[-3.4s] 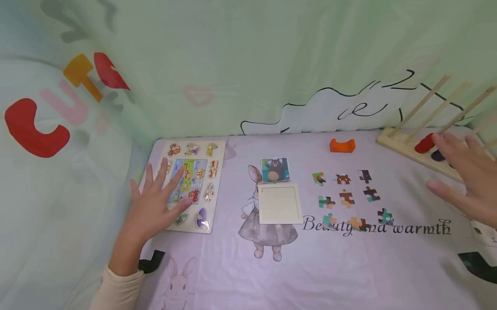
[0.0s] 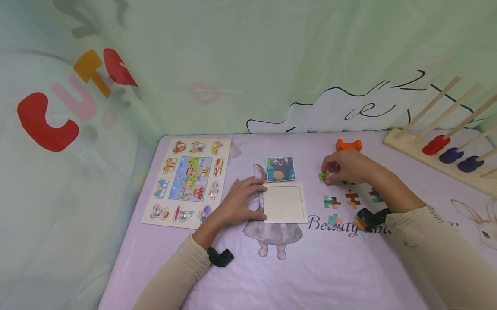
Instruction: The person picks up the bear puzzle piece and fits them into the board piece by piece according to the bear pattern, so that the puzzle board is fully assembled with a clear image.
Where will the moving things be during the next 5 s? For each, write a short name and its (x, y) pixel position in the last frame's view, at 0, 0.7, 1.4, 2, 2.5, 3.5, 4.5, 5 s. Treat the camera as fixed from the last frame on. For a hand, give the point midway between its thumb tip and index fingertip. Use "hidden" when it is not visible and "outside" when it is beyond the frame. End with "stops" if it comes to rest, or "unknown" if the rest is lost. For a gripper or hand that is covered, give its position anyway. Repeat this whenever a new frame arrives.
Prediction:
green corner puzzle piece: (324, 177) (325, 176) (323, 177) (313, 179) (301, 183) (281, 193) (274, 193) (273, 193)
right hand: (335, 179) (336, 179) (336, 175) (325, 177) (314, 179) (294, 191) (288, 190) (286, 190)

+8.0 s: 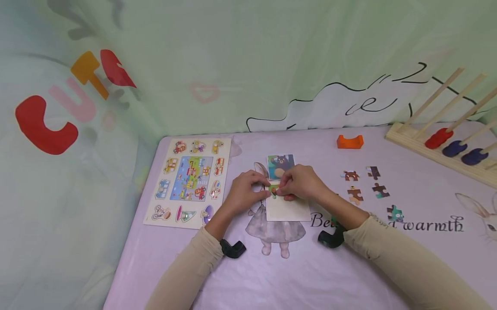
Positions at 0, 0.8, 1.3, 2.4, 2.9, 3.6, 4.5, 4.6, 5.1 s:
right hand: (291, 191) (291, 191) (291, 192) (321, 175) (347, 167) (360, 169) (365, 174) stops

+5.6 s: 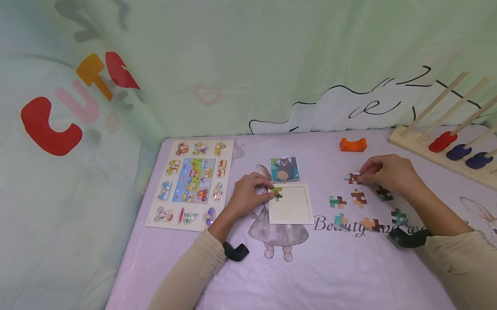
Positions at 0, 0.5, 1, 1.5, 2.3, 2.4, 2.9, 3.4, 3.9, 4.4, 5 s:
brown bear-face puzzle piece: (353, 178) (352, 179) (349, 179) (342, 180) (331, 179) (327, 177) (316, 177) (305, 183) (298, 188) (293, 191) (289, 192)
right hand: (370, 176) (371, 176) (368, 178) (359, 179) (346, 177) (343, 176) (331, 175) (321, 180) (314, 184) (309, 188) (305, 189)

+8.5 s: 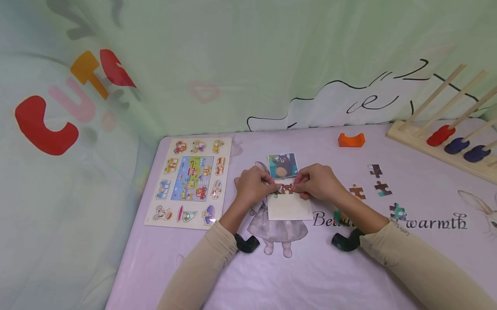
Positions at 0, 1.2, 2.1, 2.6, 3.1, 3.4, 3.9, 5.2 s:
right hand: (305, 188) (305, 188) (305, 188) (309, 186) (327, 176) (341, 172) (367, 164) (386, 167)

